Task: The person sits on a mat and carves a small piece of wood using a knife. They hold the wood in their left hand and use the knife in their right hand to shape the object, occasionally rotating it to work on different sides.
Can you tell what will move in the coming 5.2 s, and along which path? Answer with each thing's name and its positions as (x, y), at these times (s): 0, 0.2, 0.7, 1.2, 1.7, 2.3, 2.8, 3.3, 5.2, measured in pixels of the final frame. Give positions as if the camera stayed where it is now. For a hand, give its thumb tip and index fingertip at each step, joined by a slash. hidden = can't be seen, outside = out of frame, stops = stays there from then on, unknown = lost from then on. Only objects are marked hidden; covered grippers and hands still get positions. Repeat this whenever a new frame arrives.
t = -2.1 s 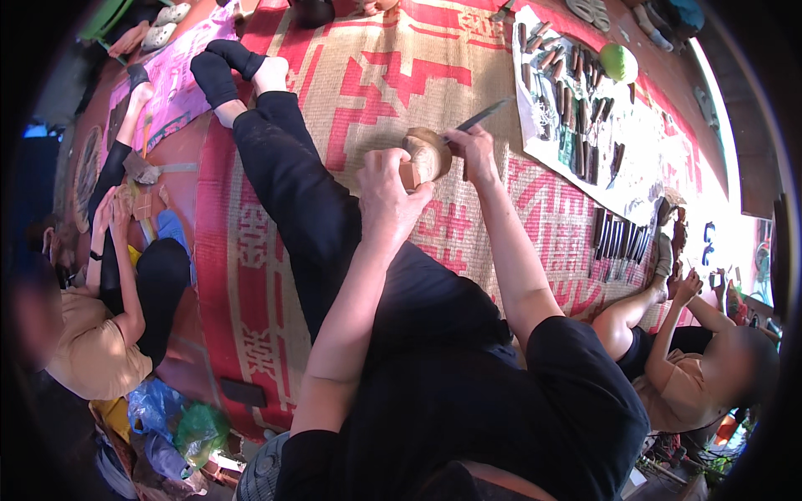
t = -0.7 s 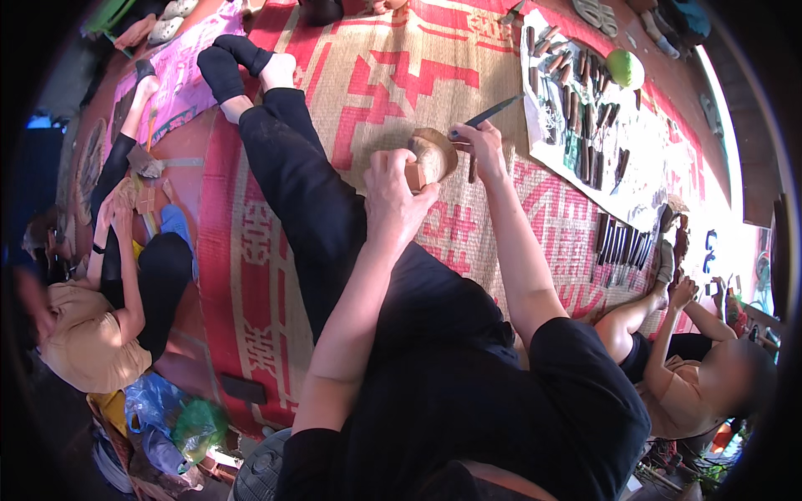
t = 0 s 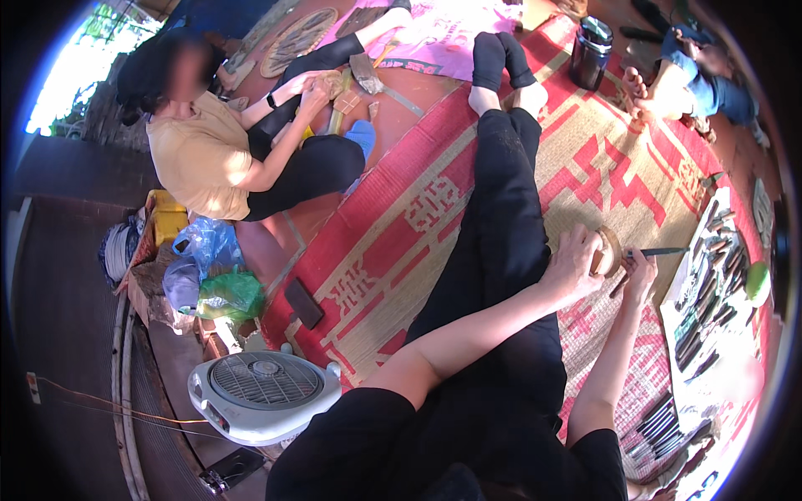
long metal carving knife: (657, 252) (654, 252) (658, 259) (657, 263) (654, 261) (654, 269) (648, 252) (642, 249) (649, 235)
left hand: (598, 276)/(597, 246) (600, 277)/(598, 246) (599, 275)/(597, 245) (605, 271)/(601, 236) (605, 279)/(606, 242) (584, 300)/(608, 243) (586, 299)/(607, 244) (578, 294)/(607, 250) (580, 290)/(607, 266)
right hand: (636, 247)/(637, 247) (632, 246)/(631, 246) (639, 252)/(639, 251) (637, 252)/(638, 249) (635, 246)/(634, 246) (634, 258)/(635, 261) (619, 246)/(622, 247) (615, 246)/(618, 244) (623, 234)/(624, 232)

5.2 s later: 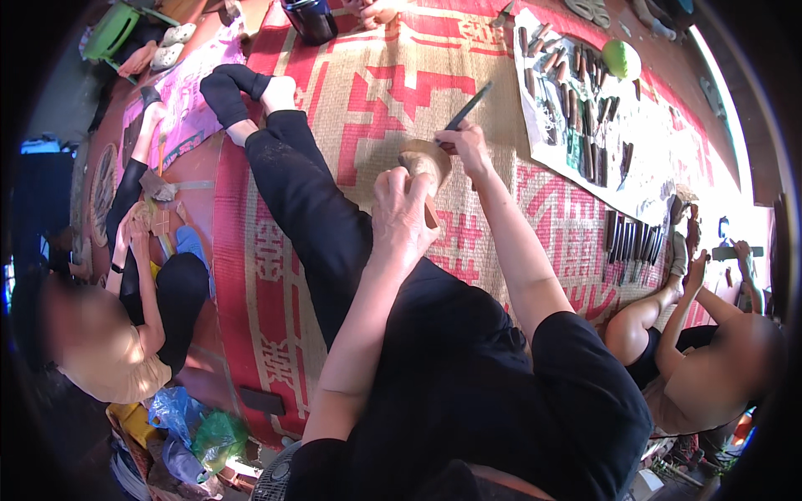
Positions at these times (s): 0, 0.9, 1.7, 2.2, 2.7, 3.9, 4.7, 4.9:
long metal carving knife: (465, 111) (472, 105) (454, 99) (455, 98) (466, 101) (473, 105) (465, 111) (473, 118)

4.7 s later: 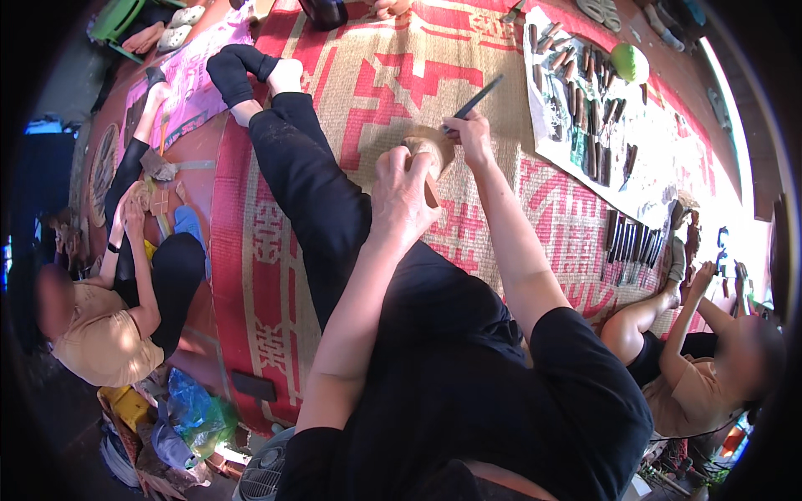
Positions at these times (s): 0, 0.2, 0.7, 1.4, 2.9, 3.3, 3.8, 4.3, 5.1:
long metal carving knife: (472, 103) (480, 109) (467, 108) (463, 108) (472, 106) (475, 106) (463, 111) (469, 113) (487, 126)

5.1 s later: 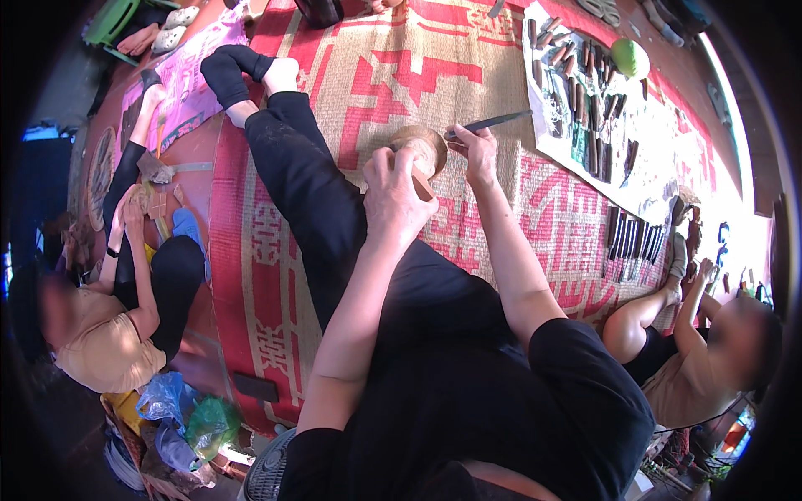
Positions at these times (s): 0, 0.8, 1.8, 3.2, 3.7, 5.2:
long metal carving knife: (487, 123) (477, 113) (457, 103) (457, 106) (479, 116) (465, 104)
right hand: (456, 127)/(455, 125) (449, 121)/(450, 123) (436, 121)/(437, 121) (438, 122)/(439, 122) (456, 122)/(456, 121) (439, 118)/(439, 117)

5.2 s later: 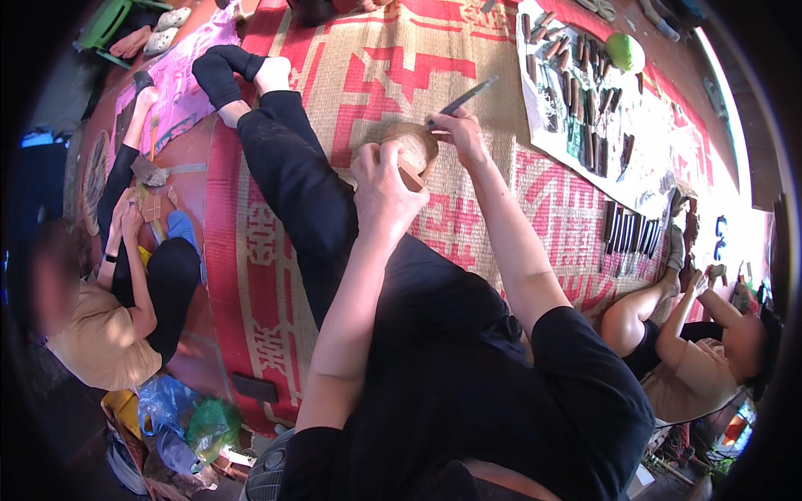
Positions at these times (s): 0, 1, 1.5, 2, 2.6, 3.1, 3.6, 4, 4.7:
long metal carving knife: (461, 100) (456, 101) (468, 109) (475, 113) (479, 117) (478, 121) (471, 128) (472, 131) (483, 130)
right hand: (435, 114)/(435, 114) (435, 118)/(435, 118) (442, 122)/(442, 121) (450, 119)/(451, 120) (449, 125)/(450, 125) (447, 129)/(446, 129) (442, 135)/(441, 134) (444, 138)/(443, 138) (453, 134)/(453, 133)

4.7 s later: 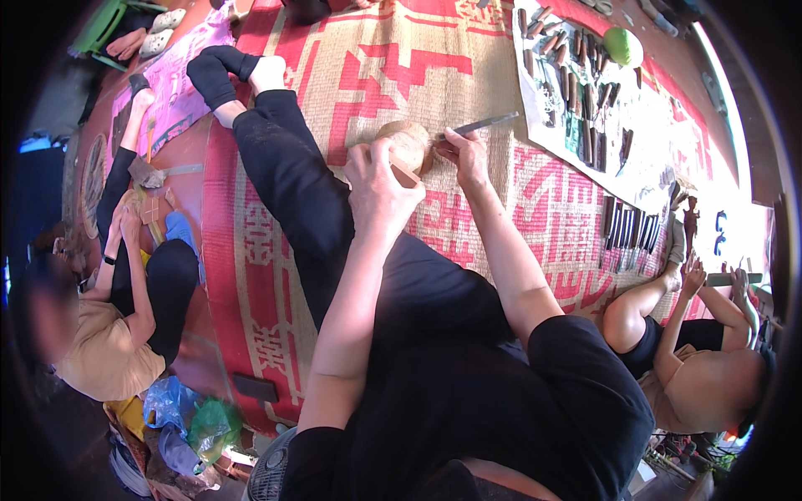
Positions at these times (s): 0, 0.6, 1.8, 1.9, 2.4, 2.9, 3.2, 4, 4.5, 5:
long metal carving knife: (479, 125) (478, 121) (467, 107) (457, 100) (443, 99) (436, 96) (437, 91) (427, 87) (424, 91) (452, 86)
right hand: (448, 130)/(449, 129) (447, 125)/(448, 126) (439, 115)/(440, 115) (431, 115)/(432, 114) (421, 116)/(424, 115) (422, 112)/(424, 112) (419, 111)/(420, 112) (413, 112)/(417, 111) (411, 111)/(414, 110) (428, 107)/(430, 107)

